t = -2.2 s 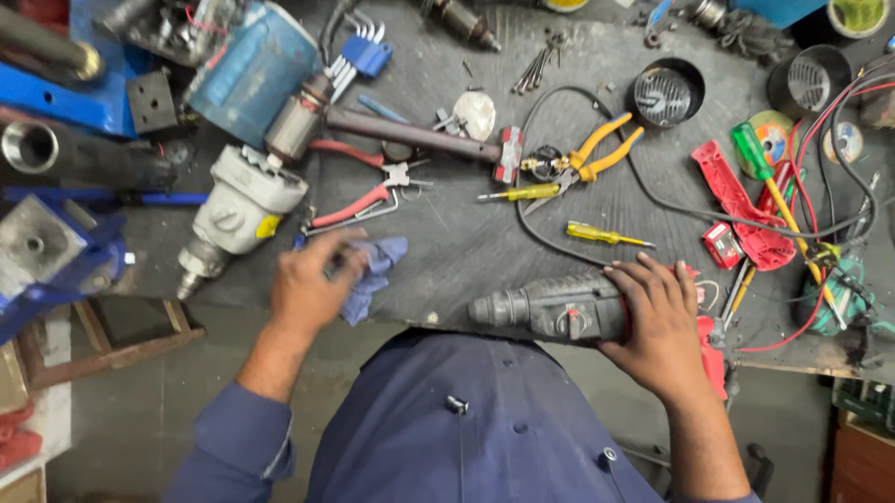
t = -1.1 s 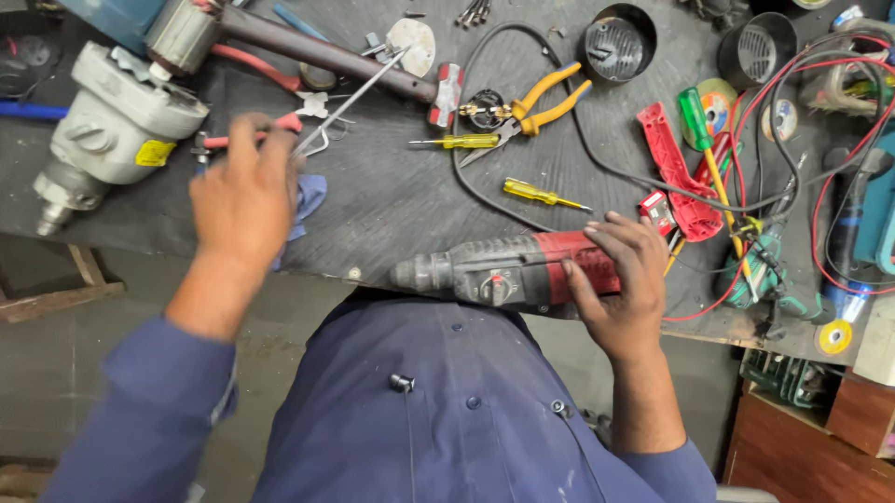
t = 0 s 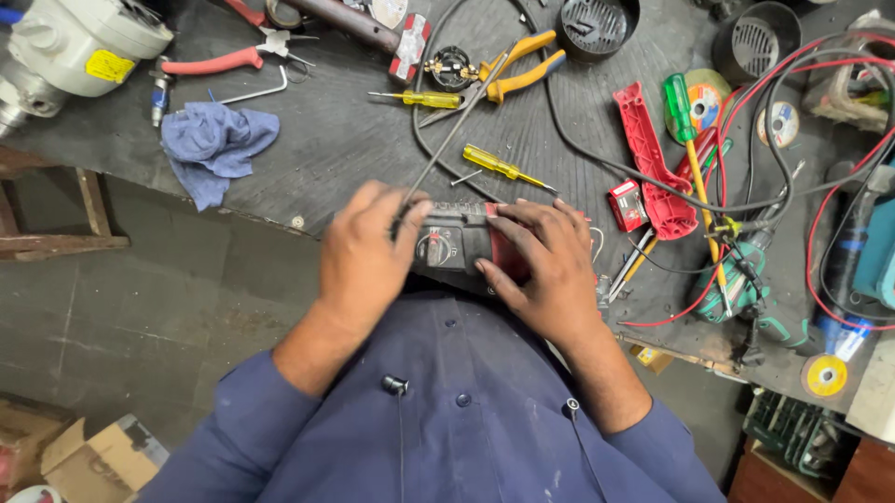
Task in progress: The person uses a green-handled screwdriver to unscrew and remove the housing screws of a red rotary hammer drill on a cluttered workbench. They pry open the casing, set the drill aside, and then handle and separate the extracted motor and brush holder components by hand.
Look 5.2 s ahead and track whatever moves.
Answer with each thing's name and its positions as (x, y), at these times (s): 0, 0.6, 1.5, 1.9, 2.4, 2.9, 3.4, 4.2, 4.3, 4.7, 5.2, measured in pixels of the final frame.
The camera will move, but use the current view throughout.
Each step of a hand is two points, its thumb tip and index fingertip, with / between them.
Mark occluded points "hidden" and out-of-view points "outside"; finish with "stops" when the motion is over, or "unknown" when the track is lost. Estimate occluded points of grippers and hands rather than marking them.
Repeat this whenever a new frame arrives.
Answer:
long green-handled screwdriver: (431, 165) (513, 183) (468, 196) (464, 233) (445, 218) (480, 216) (336, 276) (361, 269) (360, 267) (365, 265) (365, 247)
red and grey rotary hammer drill: (484, 243) (494, 255) (495, 258) (495, 258) (492, 253) (493, 251) (492, 251) (507, 271) (508, 272) (505, 270) (504, 258)
left hand: (428, 202)/(421, 193) (492, 211)/(469, 183) (438, 216)/(436, 196) (432, 247)/(429, 228) (451, 233)/(438, 215) (466, 271)/(472, 232) (287, 311)/(304, 277) (304, 286)/(326, 262) (301, 284)/(326, 262) (311, 280)/(335, 259) (322, 258)/(320, 236)
right hand: (481, 266)/(494, 217) (504, 299)/(505, 223) (506, 304)/(503, 221) (503, 303)/(502, 217) (490, 297)/(499, 216) (484, 294)/(501, 214) (474, 270)/(508, 221) (483, 273)/(501, 242) (483, 273)/(502, 242) (485, 272)/(503, 239) (375, 289)/(388, 246)

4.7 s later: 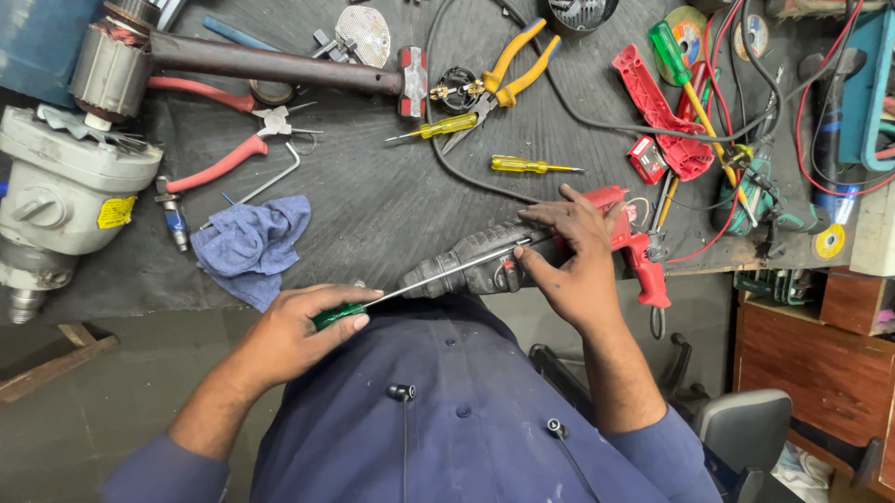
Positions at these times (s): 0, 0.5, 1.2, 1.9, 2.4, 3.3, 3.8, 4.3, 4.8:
long green-handled screwdriver: (406, 289) (408, 276) (380, 284) (366, 291) (373, 290) (368, 293) (358, 292) (367, 295) (360, 289)
left hand: (364, 323)/(374, 294) (373, 303)/(363, 283) (337, 309)/(325, 295) (313, 288)/(342, 291) (327, 303)/(339, 285) (338, 308)/(340, 275) (329, 296)/(338, 275) (339, 282)/(354, 275) (346, 312)/(336, 269)
right hand: (518, 254)/(525, 219) (435, 312)/(434, 270) (389, 304)/(394, 275) (384, 297)/(388, 285) (379, 303)/(385, 282) (376, 302)/(378, 280) (366, 300)/(374, 282) (368, 315)/(373, 273) (364, 305)/(379, 280)

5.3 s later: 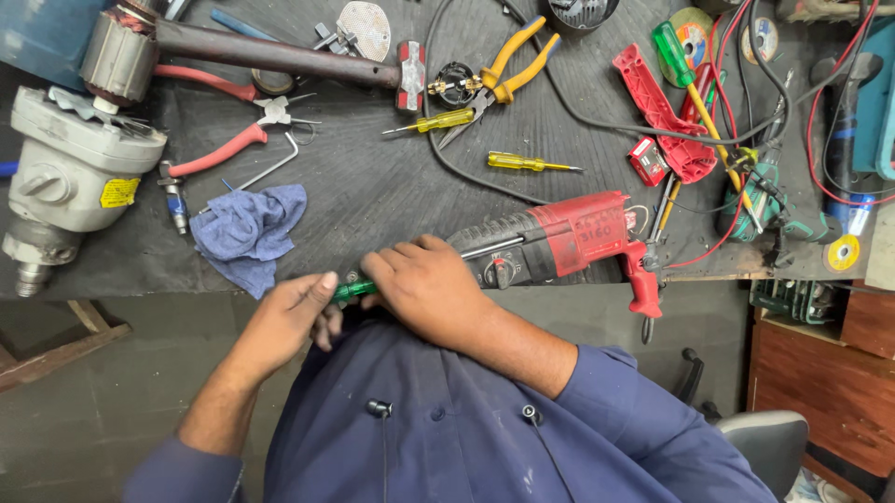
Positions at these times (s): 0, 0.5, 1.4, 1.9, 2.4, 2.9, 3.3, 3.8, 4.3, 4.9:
long green-handled screwdriver: (368, 286) (410, 277) (423, 276) (424, 286) (425, 290) (426, 288) (401, 304) (378, 218) stops
red and grey rotary hammer drill: (545, 242) (544, 240) (533, 245) (535, 245) (536, 242) (530, 229) (533, 227) (524, 224) (540, 226) (561, 222)
left hand: (343, 276)/(348, 297) (368, 290)/(376, 334) (381, 310)/(357, 307) (385, 315)/(372, 320) (385, 300)/(381, 304) (368, 279)/(376, 306) (359, 308)/(346, 311) (313, 250)/(302, 219) (460, 325)/(453, 229) (462, 299)/(482, 236)
right hand: (366, 306)/(376, 269) (380, 299)/(372, 281) (517, 212)/(523, 210) (518, 212)/(530, 214) (511, 207)/(527, 209) (500, 200)/(516, 197) (510, 208)/(519, 188) (661, 230)/(674, 228) (587, 230)/(572, 220) (598, 243)/(628, 199)

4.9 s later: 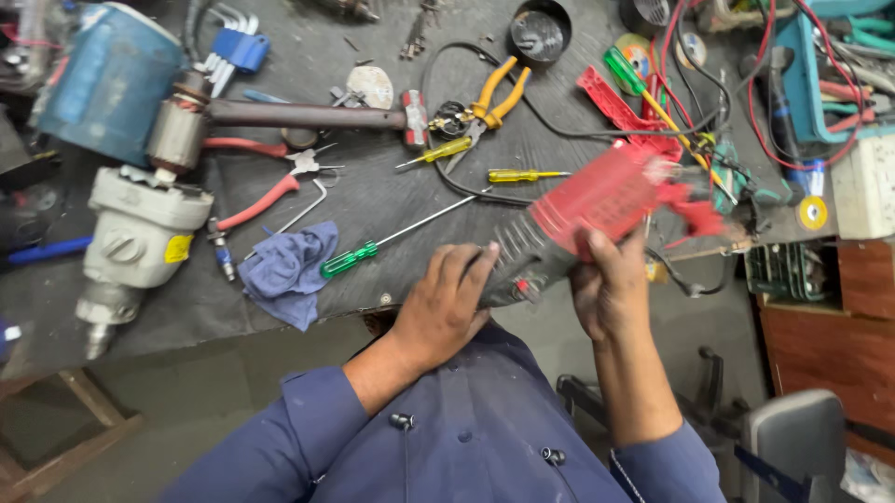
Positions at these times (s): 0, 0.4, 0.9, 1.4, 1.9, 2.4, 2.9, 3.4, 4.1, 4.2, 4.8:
red and grey rotary hammer drill: (559, 226) (594, 295) (596, 271) (619, 245) (635, 277) (622, 279) (601, 248) (615, 202) (616, 200) (626, 198) (657, 204)
round black brush holder: (449, 120) (449, 120) (449, 120) (449, 120) (449, 120) (426, 134) (443, 64) (662, 129) (619, 145) (624, 143) (631, 148)
left hand: (482, 315)/(492, 250) (521, 306)/(515, 277) (629, 308)/(613, 303) (578, 313)/(593, 314) (435, 171)/(435, 146) (400, 167)/(399, 134) (427, 102)/(413, 77) (634, 218)/(605, 139) (593, 221)/(551, 141) (631, 249)/(567, 137) (692, 243)/(621, 142)
right hand: (597, 237)/(614, 198) (558, 332)/(639, 239) (557, 310)/(588, 229) (619, 313)/(658, 191) (640, 303)/(671, 231) (654, 288)/(658, 236) (594, 298)/(659, 189) (692, 241)/(730, 227) (701, 160)/(709, 117) (707, 198)/(717, 113) (728, 239)/(680, 192)

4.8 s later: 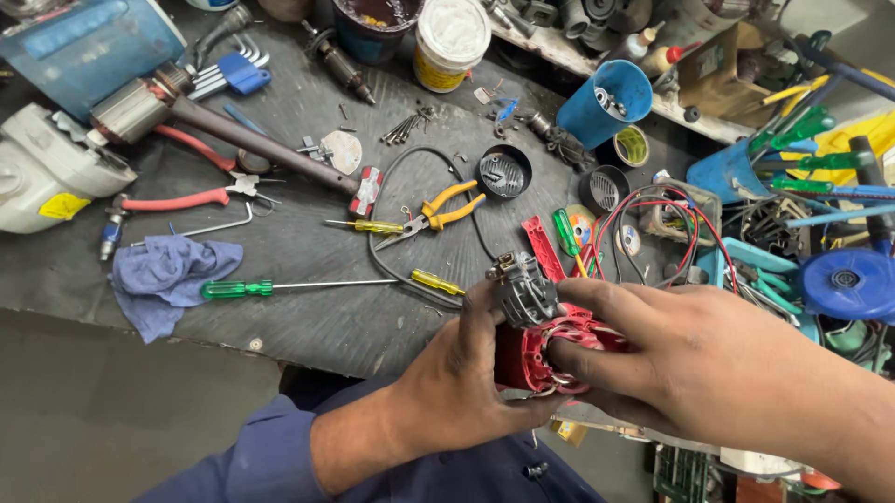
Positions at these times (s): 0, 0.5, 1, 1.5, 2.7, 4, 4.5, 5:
red and grey rotary hammer drill: (543, 355) (527, 351) (512, 356) (512, 352) (520, 371) (509, 362) (551, 383) (536, 432)
round black brush holder: (522, 291) (515, 291) (509, 298) (509, 299) (521, 312) (500, 299) (600, 381) (602, 421)
left hand: (566, 406)/(527, 285) (550, 401)/(501, 272) (527, 410)/(496, 283) (524, 409)/(490, 278) (535, 415)/(512, 296) (493, 436)/(472, 267) (508, 417)/(540, 363) (497, 428)/(530, 405)
right hand: (593, 414)/(564, 351) (591, 409)/(559, 347) (593, 405)/(550, 362) (581, 401)/(547, 340) (582, 441)/(555, 374) (575, 419)/(575, 319) (571, 436)/(565, 366) (571, 463)/(561, 401)

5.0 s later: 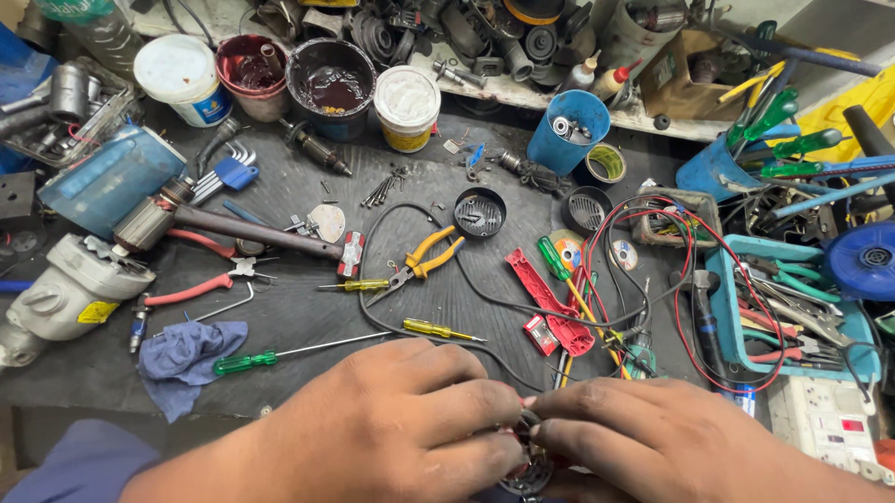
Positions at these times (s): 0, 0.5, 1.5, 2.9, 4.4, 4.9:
red and grey rotary hammer drill: (529, 468) (516, 407) (569, 456) (506, 463) (532, 446) hidden
round black brush holder: (526, 450) (516, 425) (567, 425) (509, 429) (487, 423) (475, 410)
left hand: (468, 468)/(495, 440) (501, 458)/(480, 433) (541, 453)/(522, 426) (491, 434)/(488, 418) (464, 440)/(459, 419) (432, 439)/(445, 417)
right hand: (570, 497)/(549, 433) (561, 459)/(543, 413) (630, 467)/(600, 420) (564, 482)/(546, 429) (542, 473)/(531, 408) (513, 449)/(499, 410)

